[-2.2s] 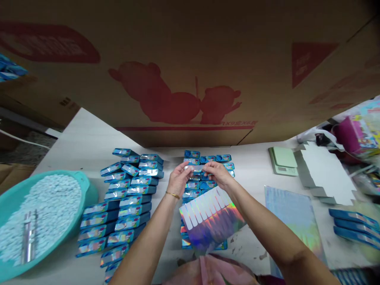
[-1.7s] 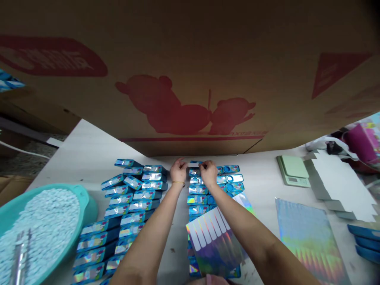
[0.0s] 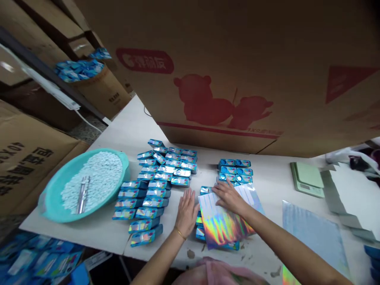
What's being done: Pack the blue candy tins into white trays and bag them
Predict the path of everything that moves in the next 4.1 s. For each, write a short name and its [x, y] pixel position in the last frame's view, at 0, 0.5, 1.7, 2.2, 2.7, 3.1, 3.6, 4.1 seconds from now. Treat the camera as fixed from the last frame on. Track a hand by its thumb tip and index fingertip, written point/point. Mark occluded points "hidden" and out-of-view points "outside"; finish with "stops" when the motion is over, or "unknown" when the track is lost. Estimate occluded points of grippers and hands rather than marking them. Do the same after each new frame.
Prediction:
holographic sticker sheet: [229, 217] [237, 240] [242, 230] [252, 226] [263, 232] [268, 233] [271, 234] [266, 230]
row of blue candy tins: [201, 222] [209, 198] [165, 212] [171, 208] stops
left hand: [197, 204]/[196, 190] [208, 211]/[206, 196] [194, 209]/[192, 196] [238, 204]/[231, 200] [286, 208]/[276, 212] [288, 207]/[277, 209] [293, 208]/[283, 212] [275, 202]/[273, 198]
right hand: [214, 197]/[209, 186] [240, 213]/[233, 204] [247, 210]/[246, 212] [285, 208]/[280, 206] [301, 210]/[292, 201] [316, 218]/[306, 210] [312, 215]/[300, 208] [314, 226]/[306, 222]

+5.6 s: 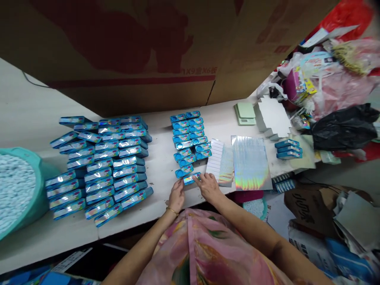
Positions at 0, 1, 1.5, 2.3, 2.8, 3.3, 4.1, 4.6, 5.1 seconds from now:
holographic sticker sheet: [220, 162] [233, 148] [243, 147] [255, 154] [270, 155] [273, 172] [268, 162] [242, 166] [231, 166]
left hand: [182, 189]/[185, 182] [223, 168]/[215, 168] [213, 159]/[197, 153] [218, 163]/[207, 153] [223, 154]/[222, 151] [245, 152]/[242, 151] [228, 150]/[222, 157] [209, 165]/[207, 165] [205, 158]/[205, 157]
right hand: [202, 183]/[193, 177] [238, 140]/[237, 140] [257, 137]/[252, 137] [270, 141]/[264, 129] [280, 137]/[275, 131] [246, 157]/[242, 160] [261, 127]/[258, 131] [208, 168]/[201, 164] [210, 161]/[202, 158]

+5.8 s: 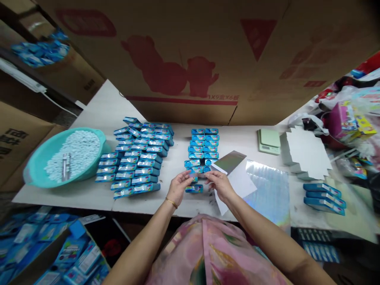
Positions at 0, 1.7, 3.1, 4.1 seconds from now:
holographic sticker sheet: [234, 180] [240, 189] [242, 196] [236, 197]
holographic sticker strip: [199, 175] [190, 179] stops
holographic sticker strip: hidden hidden [219, 175] [190, 170]
left hand: [192, 177]/[191, 171] [212, 185]/[211, 184] [211, 181]/[212, 176] [183, 170]/[179, 168]
right hand: [206, 174]/[204, 176] [216, 182]/[212, 180] [225, 174]/[224, 174] [196, 168]/[195, 170]

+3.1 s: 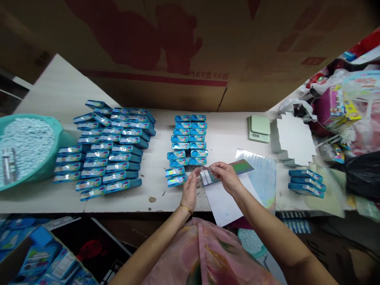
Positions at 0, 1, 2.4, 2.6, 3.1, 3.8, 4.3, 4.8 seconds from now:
holographic sticker sheet: [229, 190] [224, 191] [234, 190] [236, 196] [235, 190] stops
holographic sticker strip: [205, 168] [173, 163] [178, 162] [178, 162] [178, 162] [178, 162] hidden hidden
holographic sticker strip: hidden hidden hidden hidden hidden [211, 168] [172, 158] [174, 157]
left hand: [196, 175]/[198, 169] [165, 164]/[160, 161] [214, 181]/[209, 174] [214, 179]/[211, 178] [215, 175]/[213, 173] [204, 167]/[205, 164] [165, 157]/[159, 153] [165, 157]/[162, 153]
right hand: [211, 167]/[211, 168] [179, 161]/[179, 163] [223, 184]/[216, 179] [224, 188]/[217, 180] [220, 175]/[215, 170] [220, 164]/[219, 166] [177, 155]/[176, 157] [177, 154]/[176, 156]

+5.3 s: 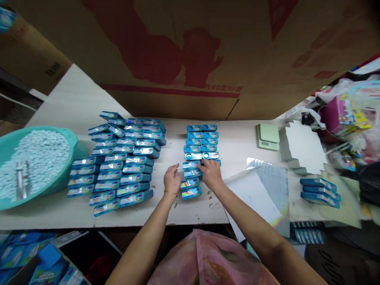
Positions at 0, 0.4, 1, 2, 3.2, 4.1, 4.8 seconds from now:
holographic sticker sheet: [251, 200] [250, 201] [251, 202] [248, 196] [248, 196] [256, 197] [260, 196]
holographic sticker strip: hidden hidden hidden [195, 170] [190, 155] stops
left hand: [180, 171]/[184, 164] [232, 184]/[230, 181] [236, 184]/[234, 182] [192, 167]/[189, 165] [180, 159]/[184, 154] [235, 182]/[232, 183] [230, 173]/[231, 171]
right hand: [205, 168]/[199, 163] [244, 186]/[236, 182] [240, 183]/[233, 178] [205, 168]/[205, 171] [202, 158]/[195, 154] [242, 183]/[236, 177] [249, 171]/[247, 174]

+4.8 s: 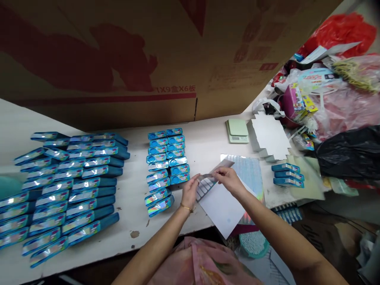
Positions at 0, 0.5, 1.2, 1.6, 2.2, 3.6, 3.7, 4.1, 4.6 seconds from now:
holographic sticker sheet: [223, 199] [212, 198] [212, 198] [212, 198] [229, 198] [220, 193] stops
holographic sticker strip: [206, 176] [156, 166] [153, 159] [157, 158] stops
holographic sticker strip: hidden hidden hidden hidden hidden [156, 165] [149, 157] [151, 151] [158, 150]
left hand: [197, 178]/[200, 175] [148, 167]/[144, 163] [144, 164]/[145, 158] [174, 179]/[180, 173] [205, 178]/[206, 177] [148, 164]/[145, 159] [142, 157]/[138, 153] [144, 150]/[140, 147] [144, 157]/[147, 152]
right hand: [213, 174]/[212, 177] [163, 162]/[164, 165] [158, 159]/[156, 155] [206, 166]/[200, 163] unknown

